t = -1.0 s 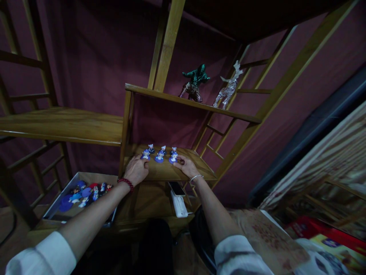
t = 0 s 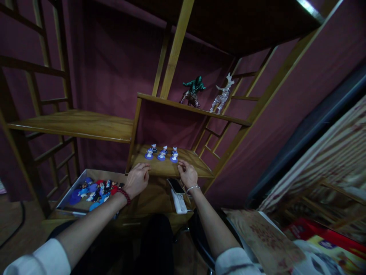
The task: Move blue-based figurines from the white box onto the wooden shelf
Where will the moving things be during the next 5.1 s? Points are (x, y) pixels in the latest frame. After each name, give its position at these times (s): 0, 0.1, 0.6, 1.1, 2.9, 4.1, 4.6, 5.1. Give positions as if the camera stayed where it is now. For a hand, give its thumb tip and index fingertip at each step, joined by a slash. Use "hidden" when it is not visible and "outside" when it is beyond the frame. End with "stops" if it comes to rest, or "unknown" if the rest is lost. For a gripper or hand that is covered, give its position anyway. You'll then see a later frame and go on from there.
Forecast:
left hand: (147, 172)/(153, 170) (146, 173)/(153, 172) (139, 192)/(150, 189) (124, 202)/(133, 198) (95, 198)/(95, 195) (95, 195)/(100, 192) (99, 198)/(104, 198) (102, 198)/(107, 197)
right hand: (180, 167)/(180, 161) (180, 167)/(179, 163) (168, 184)/(164, 179) (132, 204)/(127, 197) (108, 208)/(104, 205) (110, 205)/(106, 203) (110, 202)/(107, 200) (108, 200)/(106, 196)

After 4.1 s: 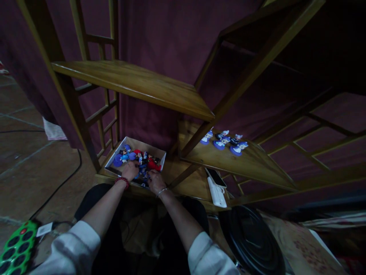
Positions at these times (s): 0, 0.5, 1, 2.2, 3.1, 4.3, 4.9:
left hand: (136, 167)/(139, 164) (140, 170)/(143, 170) (142, 171)/(146, 171) unknown
right hand: (150, 180)/(145, 176) (149, 177)/(146, 174) (148, 174)/(145, 170) (147, 169)/(147, 167) (149, 167)/(147, 165) (150, 164)/(148, 164) (146, 168)/(147, 163)

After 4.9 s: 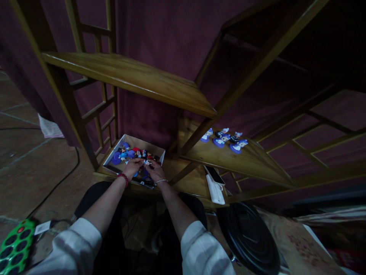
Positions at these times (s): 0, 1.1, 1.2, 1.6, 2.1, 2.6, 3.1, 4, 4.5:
left hand: (146, 161)/(146, 162) (134, 173)/(133, 170) (134, 173)/(133, 171) (138, 174)/(136, 171) (141, 176)/(139, 174) (144, 166)/(143, 163) (145, 165)/(146, 161) stops
right hand: (145, 165)/(146, 161) (146, 165)/(147, 163) (146, 165)/(147, 163) (146, 166)/(147, 164) (146, 166)/(146, 164) (149, 164)/(148, 162) (149, 164)/(149, 161) (152, 162)/(153, 159) (152, 162)/(154, 159)

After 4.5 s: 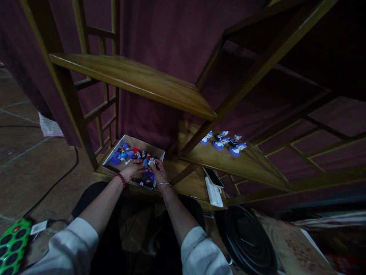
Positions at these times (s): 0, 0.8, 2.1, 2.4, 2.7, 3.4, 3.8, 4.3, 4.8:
black-and-white figurine with light blue base: (150, 162) (149, 162) (149, 163) (149, 162) (149, 158) (150, 155) (151, 156) (150, 156) (147, 154)
left hand: (147, 165)/(146, 163) (147, 165)/(146, 163) (149, 166)/(147, 165) (148, 165)/(147, 164) (147, 161)/(145, 160) (148, 159)/(147, 156) stops
right hand: (151, 163)/(154, 160) (151, 164)/(154, 161) (149, 165)/(151, 162) (149, 165)/(150, 160) (149, 160)/(149, 156) (151, 157)/(153, 153) (151, 157)/(155, 153) (150, 158)/(150, 154) (149, 156)/(147, 152)

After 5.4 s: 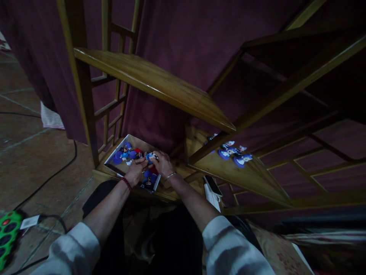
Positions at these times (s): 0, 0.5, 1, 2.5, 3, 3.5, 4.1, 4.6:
left hand: (151, 160)/(149, 160) (151, 160)/(150, 159) (150, 159)/(149, 157) (149, 159)/(150, 153) (148, 158)/(149, 153) (148, 158)/(149, 153) (149, 158)/(150, 155) (149, 158)/(147, 158)

